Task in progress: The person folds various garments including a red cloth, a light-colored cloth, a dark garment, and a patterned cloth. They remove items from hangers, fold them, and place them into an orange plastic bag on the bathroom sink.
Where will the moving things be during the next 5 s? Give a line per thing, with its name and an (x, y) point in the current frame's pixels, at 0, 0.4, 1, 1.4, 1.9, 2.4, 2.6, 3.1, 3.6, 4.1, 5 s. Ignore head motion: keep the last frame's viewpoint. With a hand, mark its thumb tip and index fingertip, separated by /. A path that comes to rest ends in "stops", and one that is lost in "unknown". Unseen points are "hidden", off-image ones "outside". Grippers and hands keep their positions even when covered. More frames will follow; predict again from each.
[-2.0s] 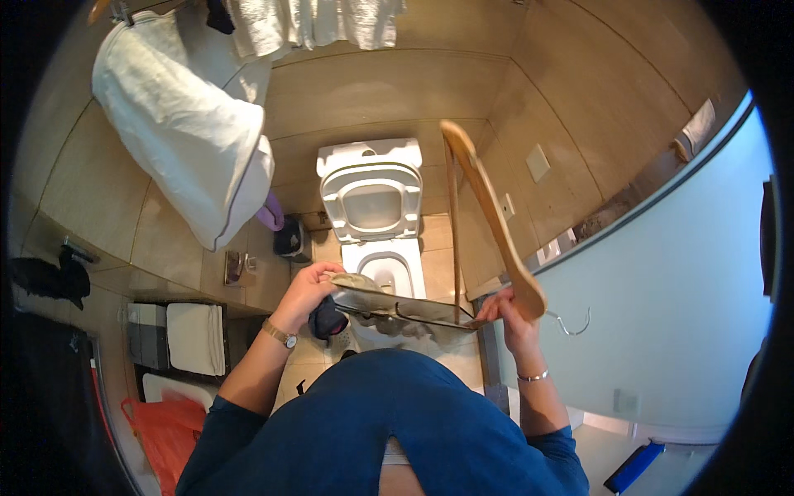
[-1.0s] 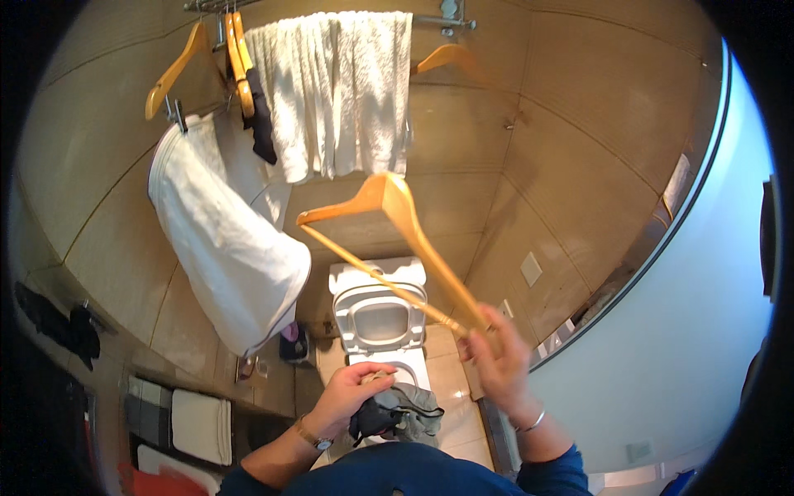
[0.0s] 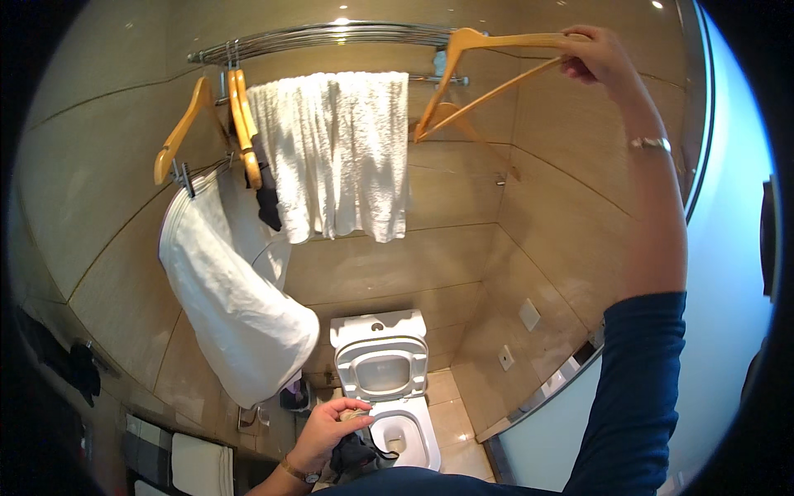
wooden hanger: (478, 42) (491, 66) (483, 85) (475, 102) (461, 130) (461, 130) (461, 130) (461, 130) (461, 130) (461, 130) hidden
green leaf-patterned garment: (360, 444) (419, 455) (407, 473) outside hidden hidden hidden hidden outside outside hidden
left hand: (370, 420)/(370, 409) (397, 437)/(395, 424) (363, 462)/(352, 447) outside unknown
right hand: (561, 38)/(560, 34) (579, 71)/(574, 74) (433, 477)/(416, 447) (387, 495)/(382, 486) outside outside outside outside outside unknown

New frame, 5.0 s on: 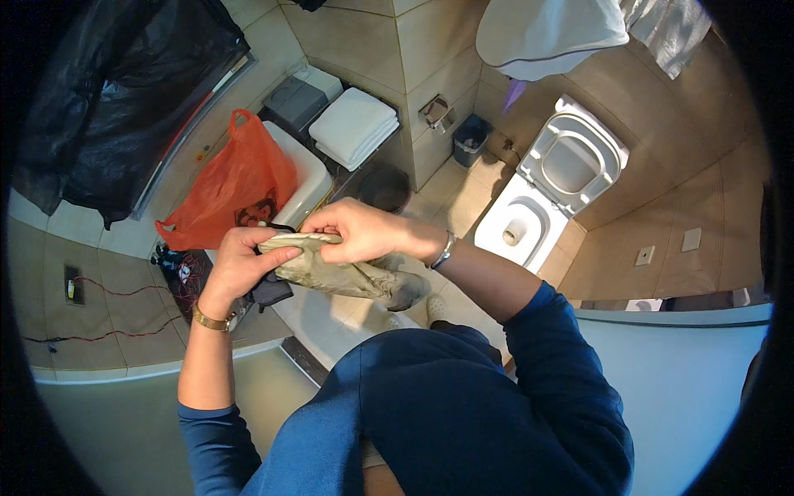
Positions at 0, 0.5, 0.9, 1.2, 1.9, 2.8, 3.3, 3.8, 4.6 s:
green leaf-patterned garment: (333, 269) (287, 275) (281, 273) (278, 274) (312, 229) (299, 334) (306, 345) (272, 334) (271, 335)
left hand: (297, 255)/(294, 245) (246, 265)/(245, 248) (225, 276)/(224, 259) (232, 273)/(228, 256) (239, 278)/(237, 278) (292, 378)/(247, 380) (255, 364)/(248, 374) (189, 353)/(196, 379) (204, 348)/(213, 363)
right hand: (327, 253)/(308, 241) (329, 268)/(331, 257) (343, 319)/(345, 314) (348, 305)/(345, 291) (422, 163)/(415, 157) (372, 283)/(370, 288) (363, 307)/(363, 321) (338, 309)/(337, 311) (358, 308)/(339, 296)

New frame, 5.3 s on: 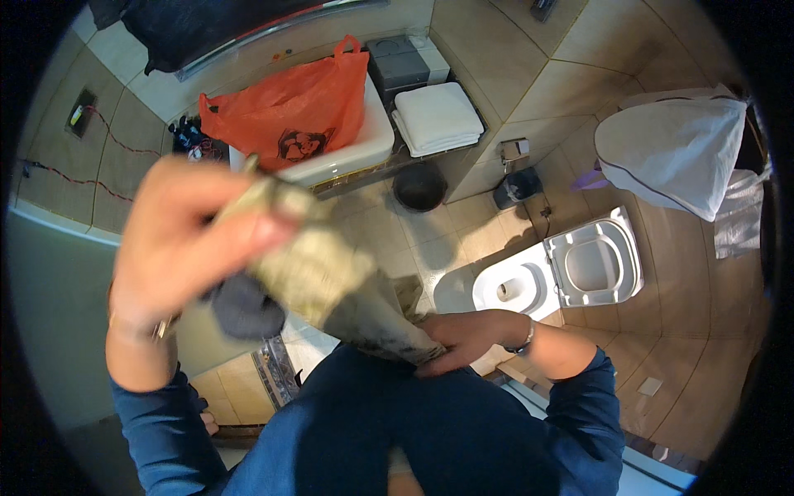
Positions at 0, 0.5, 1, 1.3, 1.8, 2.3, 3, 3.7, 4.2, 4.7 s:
green leaf-patterned garment: (333, 283) (420, 299) (414, 273) (407, 279) (337, 237) (374, 136) (407, 79) (404, 127) (404, 106) (401, 115)
left hand: (285, 235)/(281, 217) (363, 301)/(373, 288) (326, 255)/(371, 251) (347, 289)/(369, 274) (292, 241)/(301, 231) (335, 125)/(347, 129) (389, 105)/(390, 108) (367, 156)/(368, 164) (368, 123)/(362, 116) (369, 139)/(361, 139)
right hand: (425, 372)/(392, 352) (463, 303)/(451, 309) (477, 272)/(454, 275) (457, 274)/(428, 273) (388, 236)/(378, 234) (434, 128)/(427, 122) (456, 110)/(451, 107) (439, 173)/(436, 172) (434, 123)/(436, 107) (418, 108)/(419, 101)

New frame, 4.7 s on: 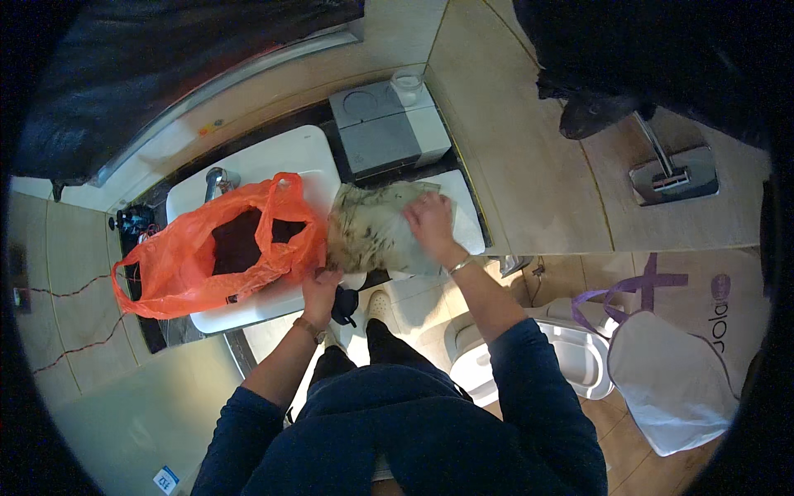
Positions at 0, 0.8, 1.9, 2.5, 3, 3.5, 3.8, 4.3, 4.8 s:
green leaf-patterned garment: (382, 228) (387, 218) (327, 312) (145, 339) (194, 250) (179, 255) (214, 253) (225, 256) (257, 248)
left hand: (339, 270)/(329, 261) (363, 258)/(372, 262) (297, 322)/(321, 313) (169, 344)/(190, 332) (143, 312)/(125, 295) (160, 304)/(162, 278) (153, 317)/(157, 283) (155, 317)/(150, 271) (159, 308)/(165, 279)
right hand: (406, 217)/(409, 203) (393, 252)/(389, 229) (435, 313)/(386, 298) (178, 343)/(174, 291) (234, 248)/(230, 213) (216, 267)/(213, 231) (248, 262)/(246, 227) (260, 251)/(268, 221) (230, 290)/(231, 260)

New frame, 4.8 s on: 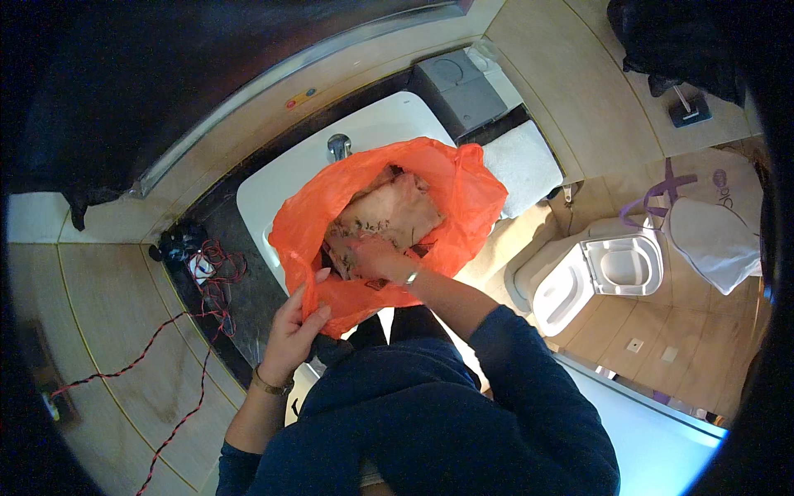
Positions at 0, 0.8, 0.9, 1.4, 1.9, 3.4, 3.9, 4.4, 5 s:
green leaf-patterned garment: (387, 218) (381, 220) (374, 223) (378, 222) (412, 242) hidden hidden hidden hidden
orange plastic bag: (382, 233) (383, 232) (376, 233) (381, 230) (388, 223) hidden hidden hidden (704, 347)
wooden hanger: hidden hidden hidden hidden hidden hidden hidden (748, 308) (695, 341)
black garment: hidden hidden hidden hidden hidden hidden hidden (750, 347) (701, 361)
left hand: (330, 312)/(324, 272) (326, 314)/(317, 274) (328, 316)/(319, 277) (321, 320)/(311, 279) (304, 321)/(279, 282) (676, 268)/(678, 263) (676, 279)/(679, 274) (702, 310)/(710, 291) (694, 317)/(705, 283)
right hand: (355, 276)/(343, 244) (361, 285)/(350, 273) (344, 285)/(333, 277) (380, 258)/(377, 241) (491, 229)/(508, 193) (764, 246)/(766, 242) unknown

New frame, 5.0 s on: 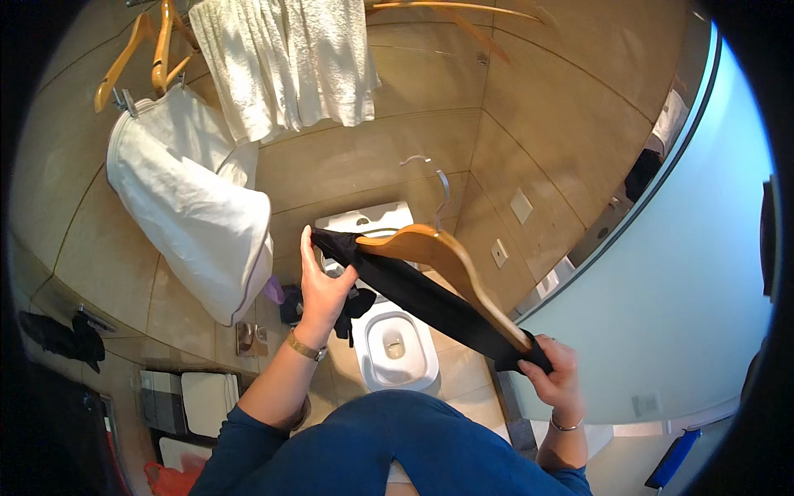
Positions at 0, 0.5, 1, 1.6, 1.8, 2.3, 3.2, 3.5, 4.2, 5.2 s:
wooden hanger: (432, 248) (405, 282) (436, 329) (440, 344) (506, 280) (488, 237) outside outside outside outside
black garment: (428, 301) (420, 316) (415, 329) (393, 337) (385, 337) (389, 384) (335, 360) (335, 357) (335, 344) (304, 446)
left hand: (362, 268)/(310, 230) (336, 277)/(331, 259) (358, 306)/(366, 300) (320, 302)/(326, 290) (327, 311)/(328, 301) (423, 360)/(420, 361) (363, 341)/(363, 324) (360, 332)/(358, 319) (344, 333)/(334, 314) (334, 464)/(315, 437)
right hand: (520, 365)/(528, 348) (500, 362)/(504, 346) (477, 358)/(474, 342) (472, 361)/(473, 352) (538, 329)/(514, 329) (472, 273)/(467, 249) (563, 64)/(562, 50) outside (490, 8)/outside (308, 423)/(294, 421)

